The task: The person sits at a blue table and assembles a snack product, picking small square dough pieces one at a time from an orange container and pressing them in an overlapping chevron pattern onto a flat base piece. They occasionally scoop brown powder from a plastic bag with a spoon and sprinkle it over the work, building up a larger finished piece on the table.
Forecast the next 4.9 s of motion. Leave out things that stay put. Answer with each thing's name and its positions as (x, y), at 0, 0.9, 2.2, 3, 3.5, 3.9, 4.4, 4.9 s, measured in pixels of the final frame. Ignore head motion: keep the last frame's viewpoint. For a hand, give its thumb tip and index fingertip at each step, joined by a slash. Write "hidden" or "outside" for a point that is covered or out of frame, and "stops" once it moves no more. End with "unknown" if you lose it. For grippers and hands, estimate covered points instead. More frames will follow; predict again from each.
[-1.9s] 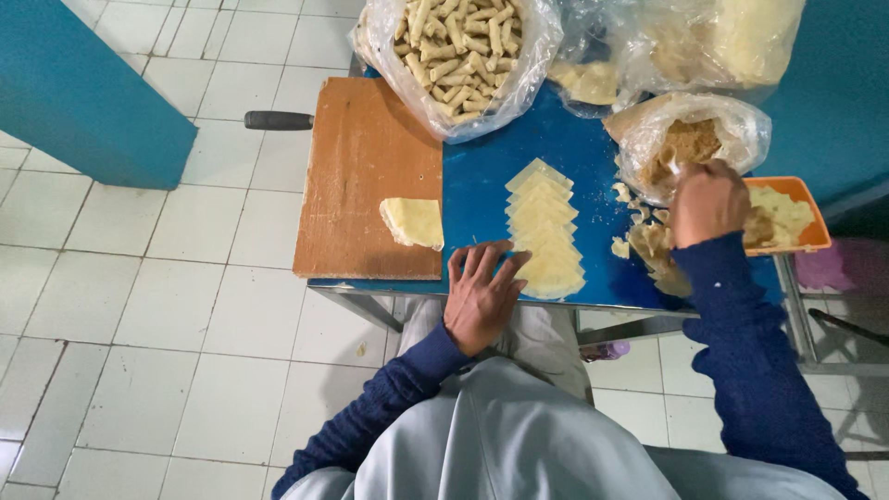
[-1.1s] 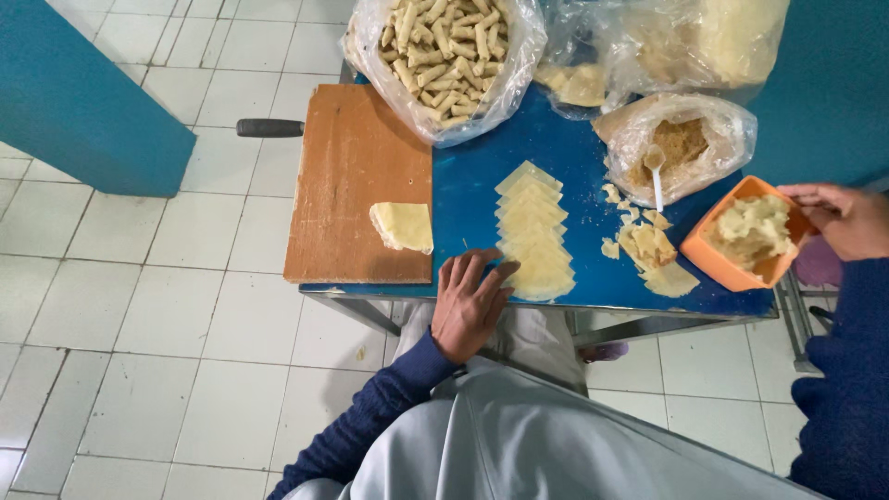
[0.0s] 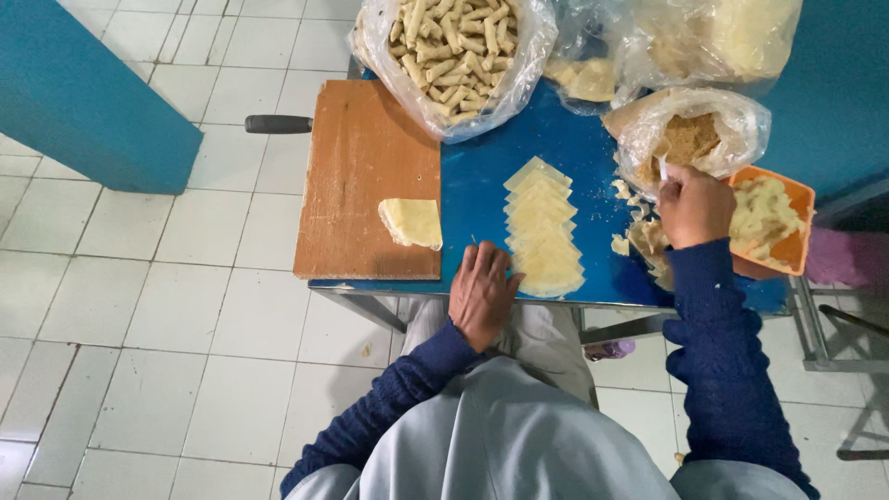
small white plastic spoon: (664, 168) (580, 285) (681, 168) stops
left hand: (520, 278)/(506, 267) (523, 285)/(509, 271) (517, 278)/(516, 266) (538, 278)/(542, 252) (546, 296)/(546, 275) (534, 271)/(543, 263) (545, 275)/(539, 266) (540, 260)/(534, 259)
right hand: (665, 173)/(663, 162) (616, 304)/(600, 285) (627, 239)/(618, 228) (579, 281)/(575, 271) (571, 271)/(573, 265) (566, 272)/(558, 263) (556, 280)/(555, 271) (557, 276)/(556, 261)

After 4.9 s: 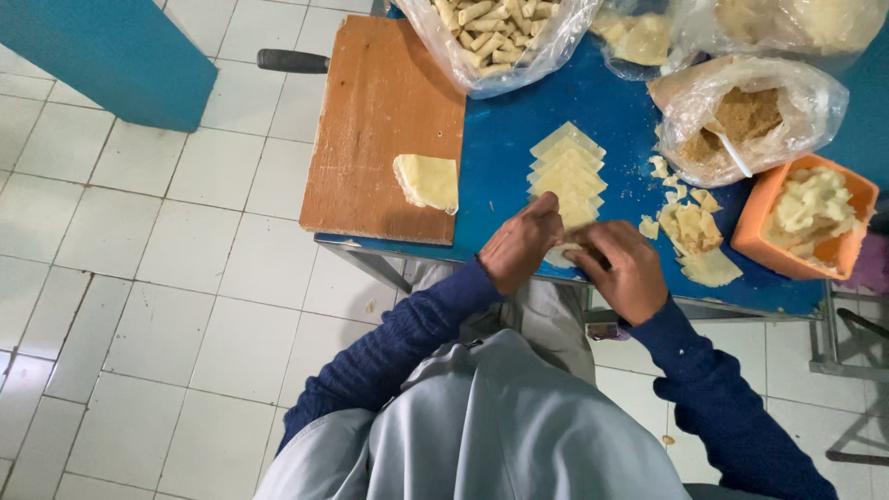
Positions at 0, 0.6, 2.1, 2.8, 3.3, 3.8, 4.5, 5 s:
small white plastic spoon: (729, 150) (729, 150) hidden (735, 142) hidden hidden (751, 117) (724, 139)
left hand: (558, 235)/(552, 233) (557, 248)/(558, 231) (562, 286)/(585, 249) (562, 289)/(583, 250) (564, 288)/(584, 252) (563, 287)/(582, 251) (562, 287)/(585, 252) (542, 250)/(528, 231)
right hand: (574, 253)/(575, 238) (574, 246)/(576, 234) (742, 94)/(737, 72) (747, 161)/(751, 154) (807, 111)/(814, 110) (789, 100)/(782, 84) (774, 158)/(767, 149) (733, 173)/(732, 160)

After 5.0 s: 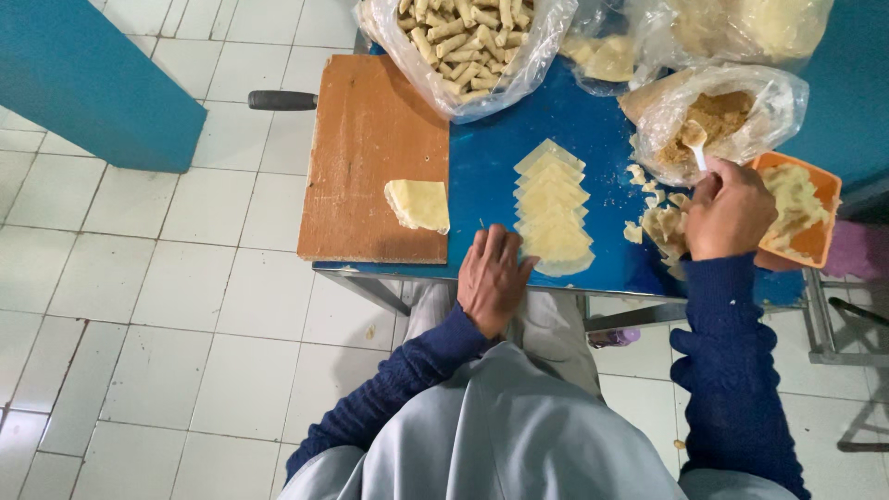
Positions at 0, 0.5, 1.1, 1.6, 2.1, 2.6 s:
small white plastic spoon: (696, 144) (640, 204) (576, 255) (679, 199) (675, 155) (675, 155)
left hand: (535, 262)/(519, 244) (533, 257)/(520, 247) (533, 258)/(523, 246) (528, 256)/(524, 244) (529, 251)/(528, 249) (544, 255)/(542, 248)
right hand: (708, 175)/(706, 163) (668, 239)/(665, 223) (628, 274)/(605, 258) (718, 239)/(707, 226) (601, 253)/(601, 241) (592, 257)/(592, 249)

